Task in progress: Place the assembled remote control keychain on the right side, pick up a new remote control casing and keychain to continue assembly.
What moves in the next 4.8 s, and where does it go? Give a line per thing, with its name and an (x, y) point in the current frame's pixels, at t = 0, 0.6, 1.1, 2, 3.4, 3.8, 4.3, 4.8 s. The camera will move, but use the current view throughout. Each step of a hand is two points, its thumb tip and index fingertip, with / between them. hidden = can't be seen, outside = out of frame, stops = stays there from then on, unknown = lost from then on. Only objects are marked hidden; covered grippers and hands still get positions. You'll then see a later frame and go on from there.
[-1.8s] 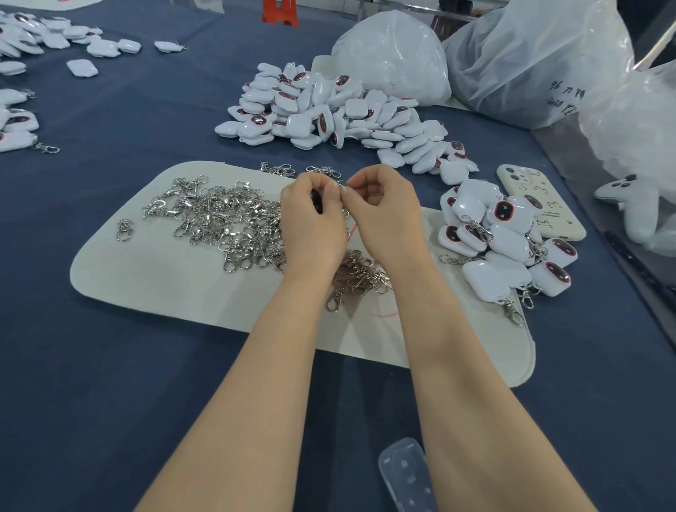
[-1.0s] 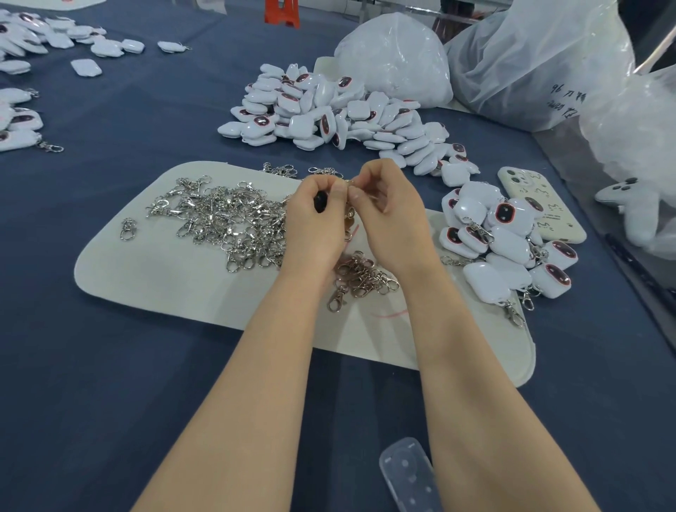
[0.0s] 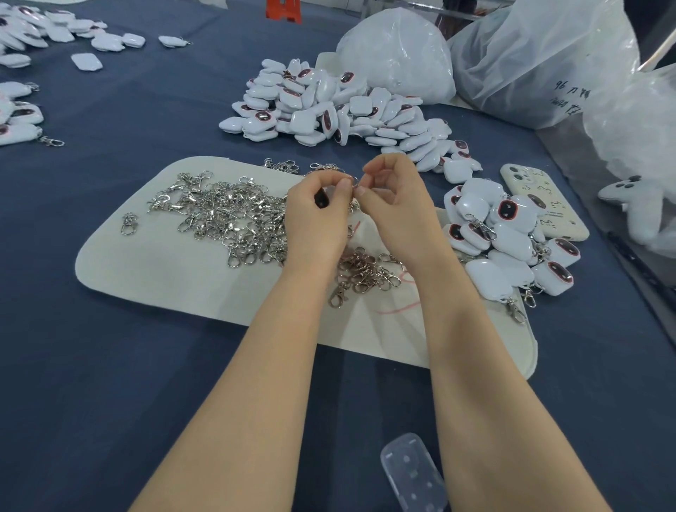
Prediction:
white remote casing with black and red button panel: (322, 198) (336, 204) (323, 200) (312, 192) stops
silver keychain clasp with ring: (355, 195) (367, 188) (349, 188) (346, 189) (349, 190) (350, 186) (352, 188) (351, 192)
left hand: (346, 180)/(355, 178) (358, 188)/(370, 193) (347, 185)/(355, 186) (334, 184)/(337, 183) (336, 187)/(341, 187) (335, 185)/(341, 183) stops
right hand: (358, 188)/(363, 168) (374, 173)/(373, 168) (356, 186)/(343, 175) (351, 190)/(341, 185) (349, 187)/(355, 186) (348, 184)/(354, 181) (349, 188)/(354, 184) (356, 185)/(353, 180)

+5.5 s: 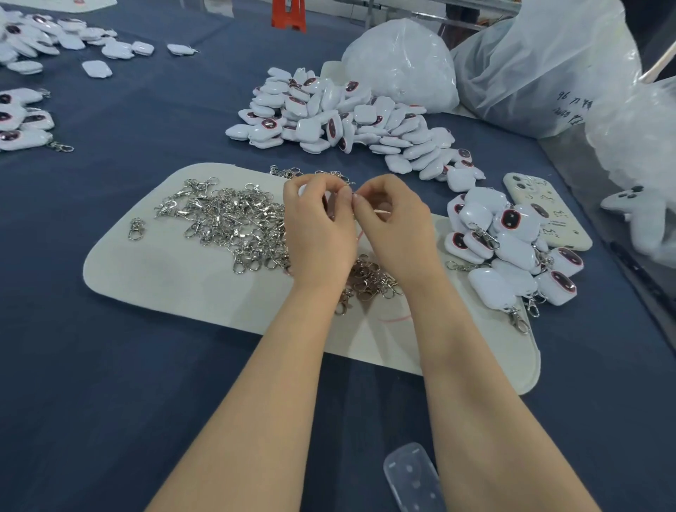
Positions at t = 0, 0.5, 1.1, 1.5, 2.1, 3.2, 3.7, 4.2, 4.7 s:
left hand: (343, 190)/(347, 189) (343, 191)/(349, 193) (341, 195)/(345, 200) (354, 194)/(363, 199) (353, 198)/(359, 195) (352, 195)/(353, 194) (348, 192)/(347, 194) (353, 197)/(354, 201) (345, 196)/(348, 200)
right hand: (353, 195)/(355, 194) (357, 193)/(361, 187) (353, 196)/(358, 193) (365, 200)/(371, 198) (364, 196)/(369, 199) (365, 192)/(361, 189) (365, 191)/(354, 188) (368, 191)/(360, 187) (360, 197)/(358, 190)

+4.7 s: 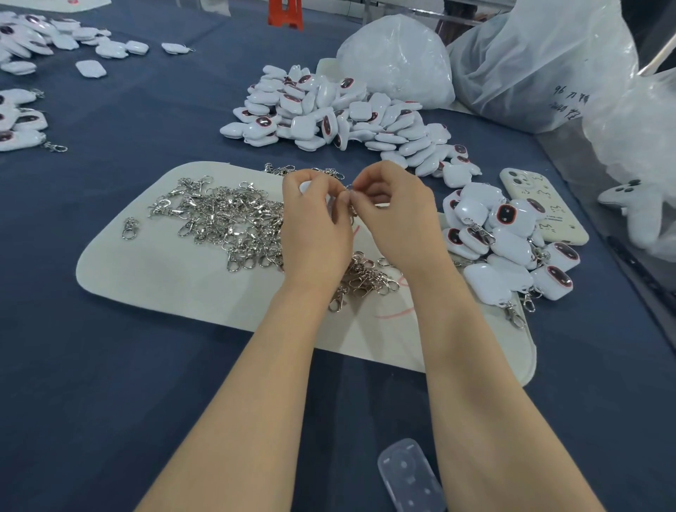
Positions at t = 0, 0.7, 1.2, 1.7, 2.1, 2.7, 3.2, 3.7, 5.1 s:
white remote casing with black and red button panel: (318, 194) (335, 201) (334, 198) (335, 205) (331, 200) (332, 201) (327, 202) (328, 203) (319, 196)
silver keychain clasp with ring: (351, 197) (363, 212) (366, 210) (361, 205) (360, 203) (358, 202) (351, 208) (357, 204) (350, 202)
left hand: (339, 193)/(342, 197) (352, 196)/(354, 181) (340, 193)/(333, 180) (338, 197)/(331, 184) (337, 195)/(328, 182) (336, 196)/(327, 181) (331, 199)/(323, 183) (332, 203)/(329, 186) (337, 200)/(340, 200)
right hand: (354, 194)/(352, 186) (370, 200)/(368, 193) (375, 197)/(371, 191) (366, 200)/(361, 194) (367, 200)/(360, 195) (366, 197)/(361, 192) (364, 205)/(350, 201) (364, 200)/(363, 194) (352, 205)/(354, 198)

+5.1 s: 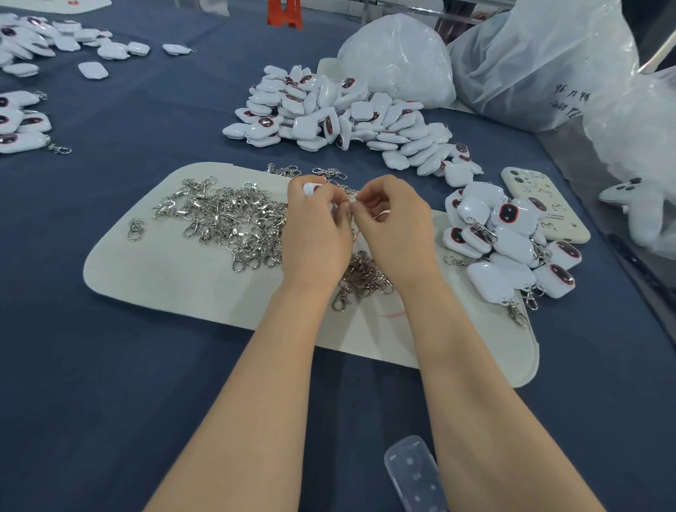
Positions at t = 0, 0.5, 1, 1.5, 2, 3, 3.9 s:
left hand: (340, 200)/(344, 200) (341, 198)/(344, 198) (340, 200)/(345, 199) (340, 200)/(343, 199) (338, 201)/(343, 198) (339, 199)/(339, 172) (350, 202)/(359, 196)

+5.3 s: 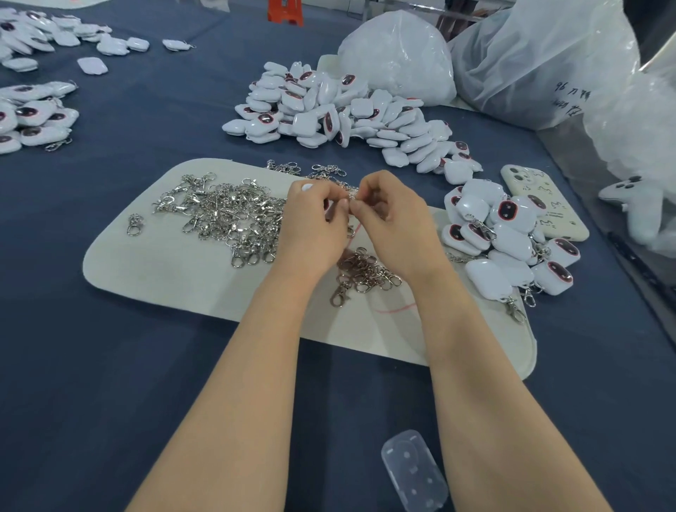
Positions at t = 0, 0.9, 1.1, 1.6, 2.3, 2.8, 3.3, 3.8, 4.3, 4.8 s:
white remote casing with black and red button panel: (321, 197) (338, 194) (337, 196) (337, 197) (331, 194) (335, 194) (323, 194) stops
left hand: (338, 199)/(345, 200) (344, 200)/(347, 169) (345, 199)/(347, 172) (346, 200)/(346, 173) (339, 200)/(342, 169) (342, 200)/(347, 169) (351, 199)/(357, 196) (344, 194)/(350, 194) (341, 193)/(346, 195) (340, 199)/(345, 198)
right hand: (352, 204)/(355, 199) (363, 203)/(362, 197) (362, 198)/(366, 195) (363, 197)/(364, 193) (357, 208)/(351, 204) (357, 203)/(359, 200) (364, 193)/(367, 195) (360, 196)/(359, 188) (358, 198)/(360, 192) (354, 202)/(358, 194)

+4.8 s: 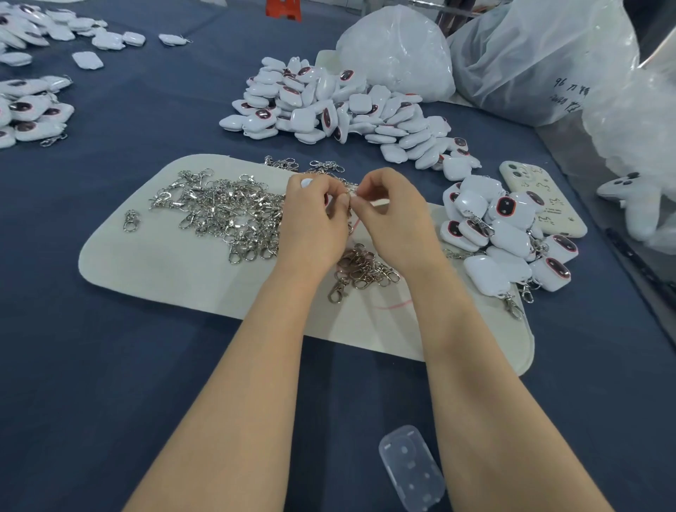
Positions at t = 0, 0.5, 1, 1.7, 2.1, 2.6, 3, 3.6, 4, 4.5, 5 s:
right hand: (352, 198)/(356, 190) (351, 194)/(356, 192) (358, 191)/(361, 190) (351, 194)/(349, 190) (350, 199)/(348, 197) (350, 196)/(349, 192) (355, 200)/(351, 197) (360, 195)/(358, 188) (355, 196)/(351, 191) (361, 192)/(353, 186) (368, 187)/(350, 182)

